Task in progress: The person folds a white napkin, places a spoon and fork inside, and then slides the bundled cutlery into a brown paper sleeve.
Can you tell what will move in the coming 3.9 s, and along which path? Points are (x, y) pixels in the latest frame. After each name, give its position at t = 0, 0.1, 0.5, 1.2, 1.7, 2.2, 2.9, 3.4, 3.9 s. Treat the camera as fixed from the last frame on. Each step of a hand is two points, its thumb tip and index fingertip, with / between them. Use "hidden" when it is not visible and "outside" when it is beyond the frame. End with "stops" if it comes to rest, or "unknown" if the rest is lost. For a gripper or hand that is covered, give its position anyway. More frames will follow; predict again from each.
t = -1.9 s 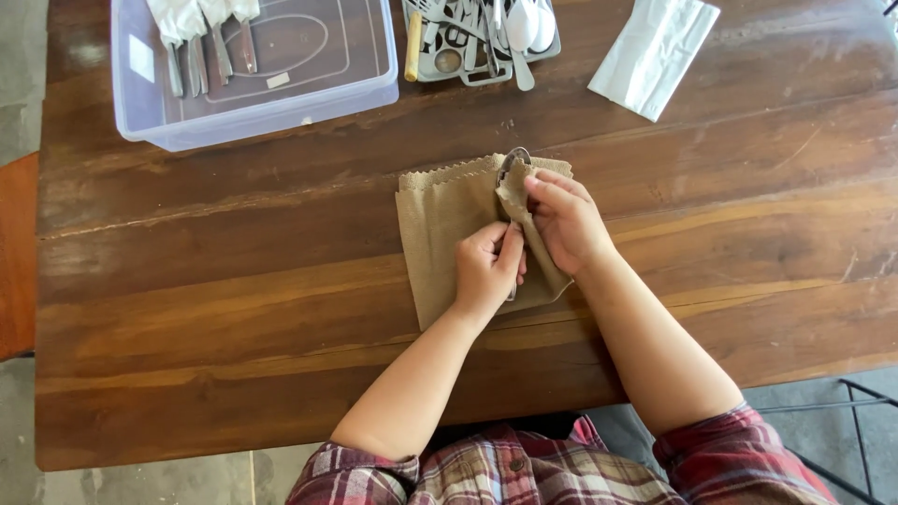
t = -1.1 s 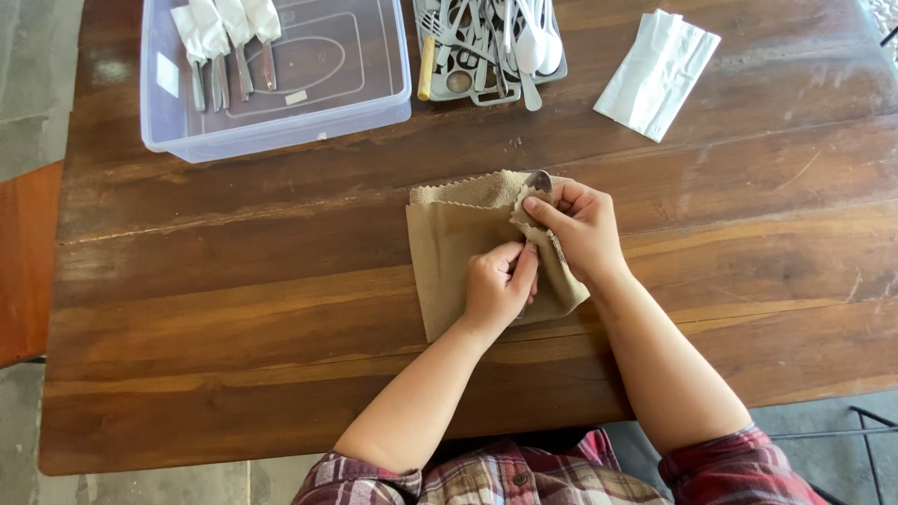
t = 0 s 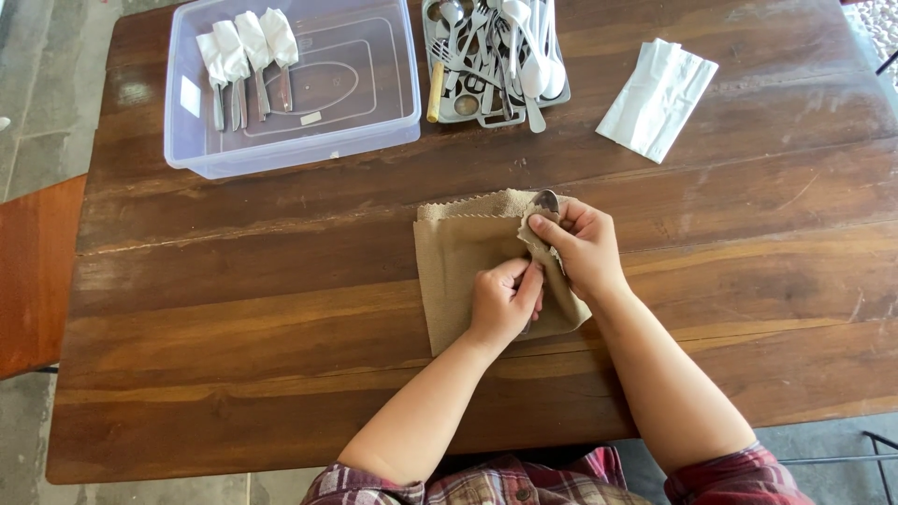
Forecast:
metal spoon: (536, 258) (534, 257) (536, 258) (537, 256) (520, 255) (526, 297) stops
brown cloth with zigzag edges: (491, 262) (490, 261) (491, 261) (492, 263) (523, 273) stops
white paper napkin: (657, 100) (657, 100) (657, 100) (657, 100) (657, 100) (657, 100) (657, 100) (687, 110) (685, 124)
left hand: (538, 265)/(542, 298) (535, 263)/(543, 294) (537, 265)/(542, 297) (538, 263)/(545, 295) (523, 263)/(525, 277) (535, 263)/(493, 267) (624, 129)/(622, 119) (695, 95)/(696, 98) (659, 154)/(690, 83)
right hand: (529, 220)/(542, 225) (524, 226)/(532, 222) (530, 224)/(537, 227) (527, 222)/(538, 218) (619, 178)/(619, 161) (705, 109)/(703, 119) (758, 101)/(747, 106) (770, 90)/(735, 79) (729, 101)/(739, 89)

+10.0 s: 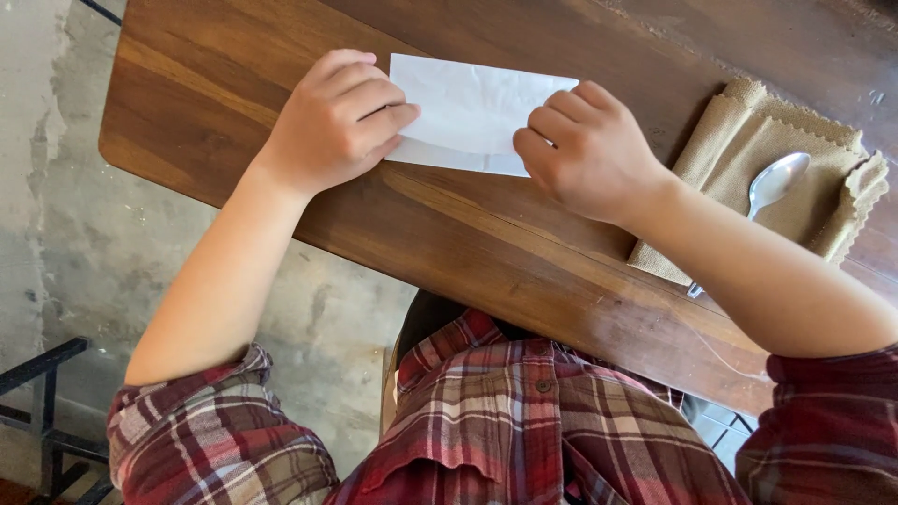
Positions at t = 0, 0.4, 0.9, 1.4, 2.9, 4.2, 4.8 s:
metal spoon: (751, 213) (751, 213) (751, 213) (751, 213) outside outside outside
brown cloth with zigzag edges: (758, 189) (758, 189) (758, 189) (758, 189) (838, 230) outside outside
white paper napkin: (474, 116) (477, 119) (484, 120) (529, 79) (541, 84) stops
left hand: (402, 103)/(408, 113) (422, 143)/(417, 94) (443, 100)/(433, 68) (472, 29)/(467, 32) (743, 240)/(729, 224) (841, 242)/(841, 235) (853, 254)/(850, 246)
right hand: (531, 124)/(550, 152) (528, 121)/(548, 102) (554, 96)/(563, 85) (594, 40)/(616, 25) (819, 184)/(843, 189) outside/(897, 200) (877, 209)/(882, 217)

